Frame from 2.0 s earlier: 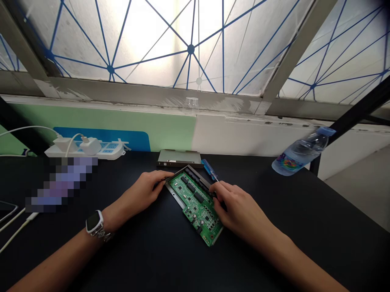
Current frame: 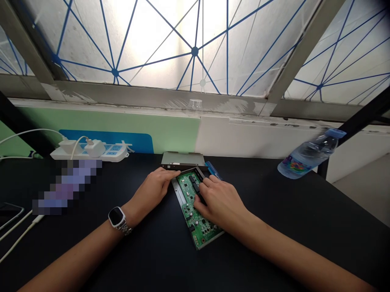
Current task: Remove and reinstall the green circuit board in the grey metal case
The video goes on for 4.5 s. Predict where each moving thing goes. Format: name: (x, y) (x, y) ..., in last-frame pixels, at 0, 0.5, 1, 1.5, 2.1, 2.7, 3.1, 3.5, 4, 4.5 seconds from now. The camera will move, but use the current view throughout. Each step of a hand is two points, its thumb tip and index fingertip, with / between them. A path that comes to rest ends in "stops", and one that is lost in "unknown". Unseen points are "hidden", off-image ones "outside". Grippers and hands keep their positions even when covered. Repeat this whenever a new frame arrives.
blue-handled screwdriver: (219, 178) (219, 178) (219, 178) (219, 178) (224, 187) (224, 157) (228, 154) (226, 156) (226, 158) (231, 146)
left hand: (170, 177)/(183, 172) (164, 178)/(169, 172) (151, 190)/(154, 186) (150, 188)/(151, 190) (172, 191)/(173, 192) (177, 176)/(176, 177) (172, 174)/(174, 174) (174, 173)/(174, 175) (173, 173)/(173, 175) (176, 174)/(176, 179)
right hand: (197, 195)/(203, 199) (217, 202)/(209, 186) (216, 207)/(207, 179) (212, 207)/(203, 178) (221, 190)/(230, 189) (217, 158)/(224, 161) (220, 153)/(220, 159) (218, 156)/(218, 160) (217, 159)/(217, 162) (208, 156)/(202, 160)

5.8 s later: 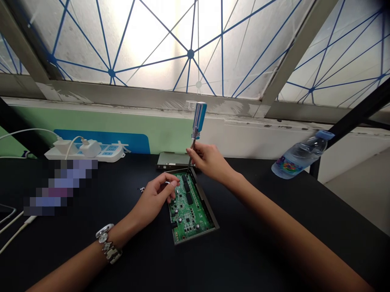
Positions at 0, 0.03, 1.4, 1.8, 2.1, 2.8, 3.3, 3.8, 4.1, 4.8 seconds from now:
left hand: (178, 181)/(179, 184) (178, 180)/(179, 183) (191, 167)/(193, 166) (191, 167)/(190, 162) (193, 169)/(192, 169) (189, 170)/(196, 170) (191, 169)/(197, 165) (190, 166)/(196, 165) stops
right hand: (188, 150)/(192, 159) (187, 150)/(193, 159) (190, 157)/(187, 151) (188, 153)/(191, 153) (188, 152)/(195, 153) (189, 151)/(188, 152) (190, 150)/(186, 148) (188, 151)/(191, 152) (191, 151)/(186, 147) (188, 151)/(187, 147)

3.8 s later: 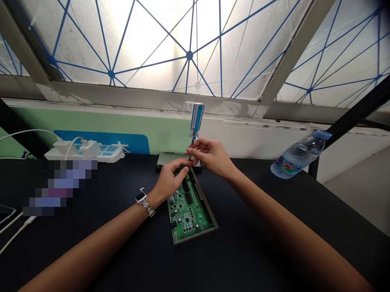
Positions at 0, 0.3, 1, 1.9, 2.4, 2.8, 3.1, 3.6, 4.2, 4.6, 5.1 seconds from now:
right hand: (187, 151)/(190, 152) (190, 151)/(185, 147) (187, 151)/(186, 148) (186, 150)/(193, 153) (189, 152)/(185, 146) (188, 151)/(189, 151) (188, 150)/(192, 151) (190, 150)/(188, 149) (188, 148)/(189, 146) (195, 136)/(185, 133) (187, 140)/(197, 139)

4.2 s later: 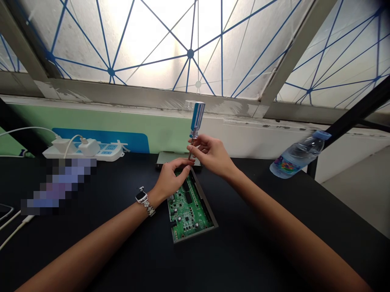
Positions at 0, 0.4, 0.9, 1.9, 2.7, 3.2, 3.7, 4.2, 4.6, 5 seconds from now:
blue-handled screwdriver: (193, 139) (193, 139) (194, 139) (191, 140) (193, 140) (195, 140) (195, 143) (197, 144) stops
left hand: (192, 166)/(196, 165) (191, 166)/(196, 165) (187, 166)/(193, 167) (180, 168)/(186, 170) (180, 168)/(186, 169) (178, 169)/(185, 171) (154, 178)/(153, 179) (146, 185)/(142, 186) stops
right hand: (188, 147)/(189, 145) (196, 135)/(186, 132) (188, 138)/(198, 138) (192, 138)/(190, 137) (192, 140)/(193, 138) (195, 139)/(196, 139) (191, 145)/(194, 140) (190, 146)/(193, 150) (191, 148)/(191, 152) (193, 146)/(194, 150)

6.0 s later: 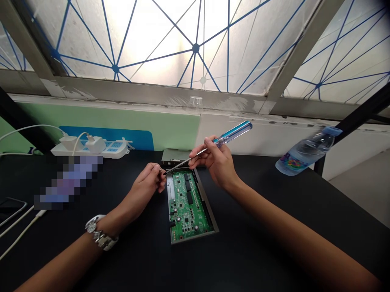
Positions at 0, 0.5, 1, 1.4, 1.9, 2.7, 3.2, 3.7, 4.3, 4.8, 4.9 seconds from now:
green circuit board: (186, 204) (186, 204) (186, 204) (186, 204) (186, 204) (186, 204) (186, 204) (187, 204) (190, 207) (197, 206) (199, 207)
grey metal case: (189, 203) (189, 203) (189, 203) (189, 203) (189, 203) (189, 203) (189, 203) (190, 203) (192, 206) (200, 206) (202, 206)
blue-handled screwdriver: (213, 145) (215, 144) (214, 145) (210, 151) (212, 142) (211, 140) (189, 125) (195, 130) (185, 136) (187, 137) (189, 135)
small screw: (164, 173) (165, 170) (164, 171) (163, 173) (164, 170) (170, 173) (179, 177) hidden hidden hidden hidden
left hand: (164, 163)/(162, 174) (168, 165)/(164, 175) (166, 166)/(163, 179) (164, 171)/(164, 181) (164, 165)/(163, 178) (172, 177)/(172, 178) (174, 182)/(175, 172) (173, 239)/(175, 166) (169, 242)/(172, 166) (185, 257)/(182, 172) (189, 260)/(183, 172)
right hand: (204, 137)/(207, 146) (207, 135)/(210, 145) (204, 140)/(208, 148) (198, 152)/(205, 155) (202, 138)/(207, 145) (198, 138)/(202, 145) (177, 135)/(182, 145) (184, 136)/(188, 144) (176, 144)/(180, 150) (178, 144)/(182, 150) (180, 143)/(184, 150)

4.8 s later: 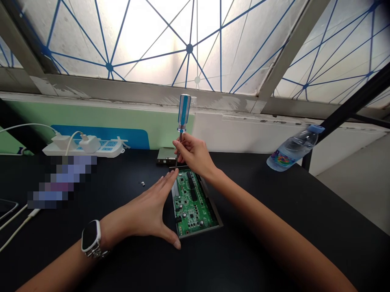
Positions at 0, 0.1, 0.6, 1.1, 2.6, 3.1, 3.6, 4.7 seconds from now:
left hand: (180, 249)/(177, 169) (183, 251)/(178, 169) (180, 233)/(171, 163) (185, 236)/(175, 166) (184, 162)/(181, 164) (182, 162)/(185, 166) (182, 161)/(179, 157) (182, 162)/(186, 158)
right hand: (172, 141)/(176, 148) (174, 140)/(178, 147) (176, 140)/(179, 147) (174, 142)/(177, 148) (168, 148)/(182, 154) (175, 151)/(170, 144) (174, 150)/(181, 152) (176, 149)/(171, 148)

